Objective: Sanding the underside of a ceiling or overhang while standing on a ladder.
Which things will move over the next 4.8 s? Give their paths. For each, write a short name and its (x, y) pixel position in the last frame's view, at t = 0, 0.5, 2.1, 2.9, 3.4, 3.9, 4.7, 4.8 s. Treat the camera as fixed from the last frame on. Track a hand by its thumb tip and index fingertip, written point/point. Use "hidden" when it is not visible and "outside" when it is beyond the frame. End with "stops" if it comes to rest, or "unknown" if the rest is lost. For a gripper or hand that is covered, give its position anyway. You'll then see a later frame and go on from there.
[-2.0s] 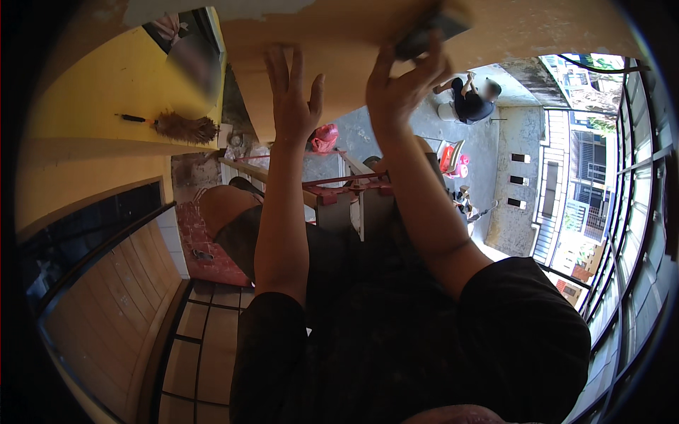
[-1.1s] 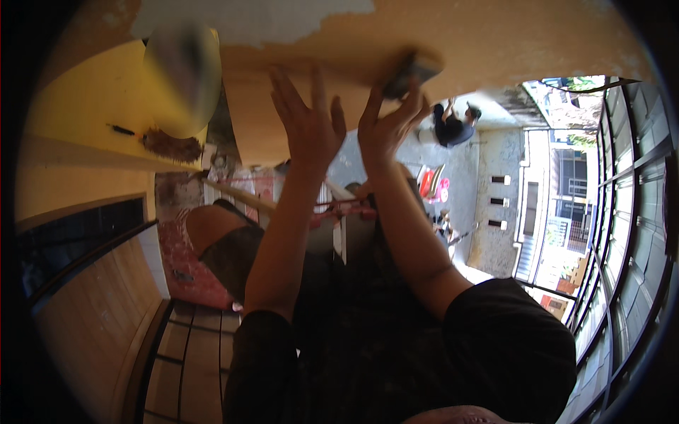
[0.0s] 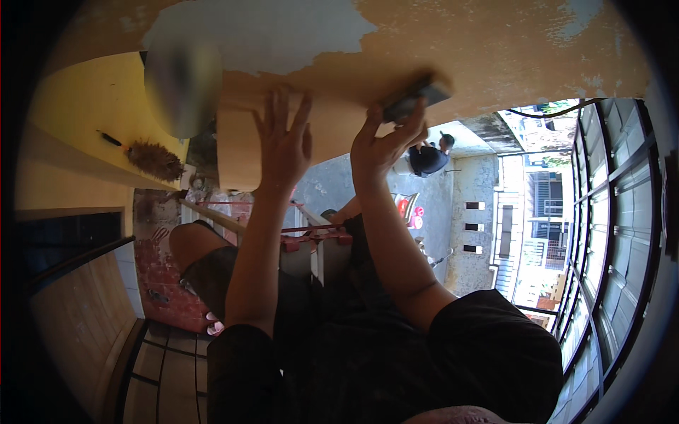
sanding block wrapped in dark sandpaper: (415, 98) (392, 108) (340, 133) (426, 96) (387, 113) (373, 107) (356, 135) (358, 145)
right hand: (379, 106)/(429, 101) (369, 115)/(406, 105) (322, 152)/(355, 134) (380, 109)/(428, 102) (356, 122)/(400, 116) (344, 117)/(387, 106) (331, 155)/(367, 135) (334, 167)/(366, 146)

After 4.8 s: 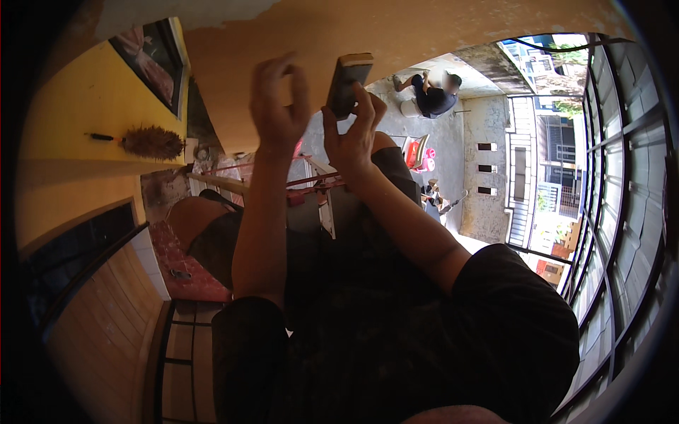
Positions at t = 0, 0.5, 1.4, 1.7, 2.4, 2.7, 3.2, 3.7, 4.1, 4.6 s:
sanding block wrapped in dark sandpaper: (349, 85) (359, 86) (347, 19) (345, 28) (350, 35) (370, 14) (349, 22) (369, 20) (381, 21) (350, 39)
left hand: (299, 70)/(289, 53) (353, 95)/(347, 81) (337, 35)/(341, 25) (352, 53)/(352, 35) (350, 57)/(340, 46) (362, 46)/(356, 35) (354, 48)/(342, 40) (362, 46)/(361, 32) (369, 53)/(370, 37) (352, 54)/(344, 31)
right hand: (327, 112)/(358, 85) (349, 120)/(375, 84) outside outside outside outside outside outside outside outside

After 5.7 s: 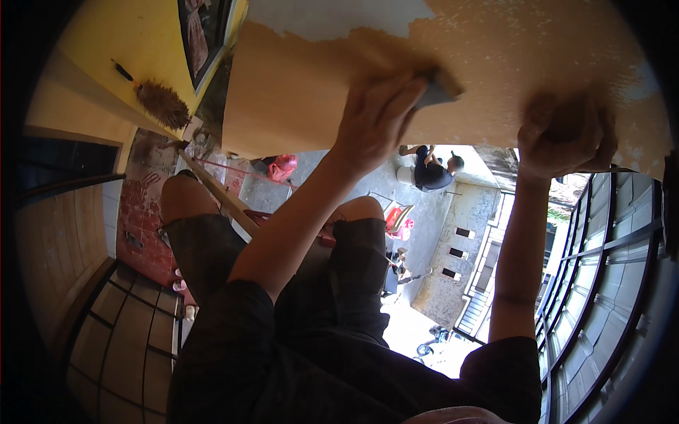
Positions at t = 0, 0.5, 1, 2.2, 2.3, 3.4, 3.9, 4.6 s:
sanding block wrapped in dark sandpaper: (433, 88) (485, 89) (382, 87) (380, 80) (382, 84) (448, 94) (351, 139) (273, 184)
left hand: (410, 110)/(418, 83) (444, 110)/(464, 82) (365, 112)/(365, 72) (363, 106)/(369, 67) (363, 108)/(369, 70) (431, 121)/(448, 92) unknown
right hand: (540, 92)/(588, 94) (538, 91)/(586, 97) (609, 150)/(614, 154) (594, 178)/(612, 140) (584, 180)/(602, 141) (558, 121)/(559, 95) unknown

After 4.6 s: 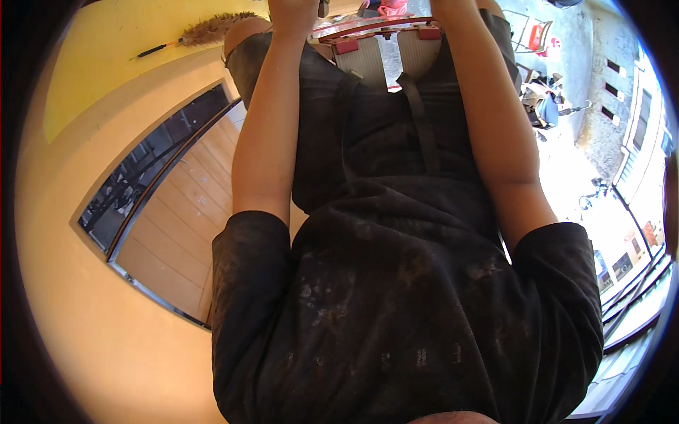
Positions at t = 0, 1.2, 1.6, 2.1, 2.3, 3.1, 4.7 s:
sanding block wrapped in dark sandpaper: (323, 7) outside outside outside hidden outside outside

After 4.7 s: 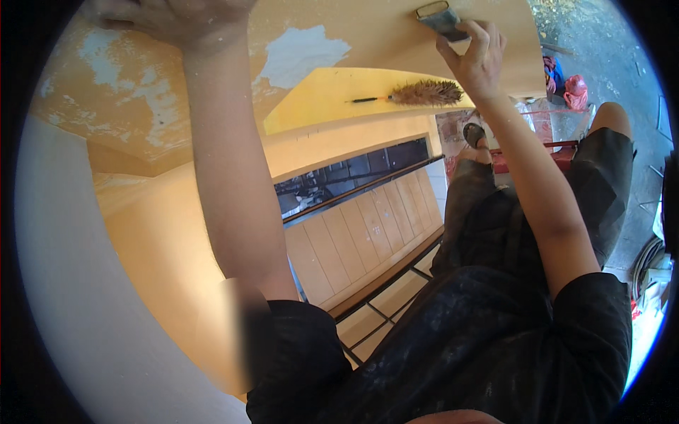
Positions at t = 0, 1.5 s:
sanding block wrapped in dark sandpaper: (443, 21) (435, 3)

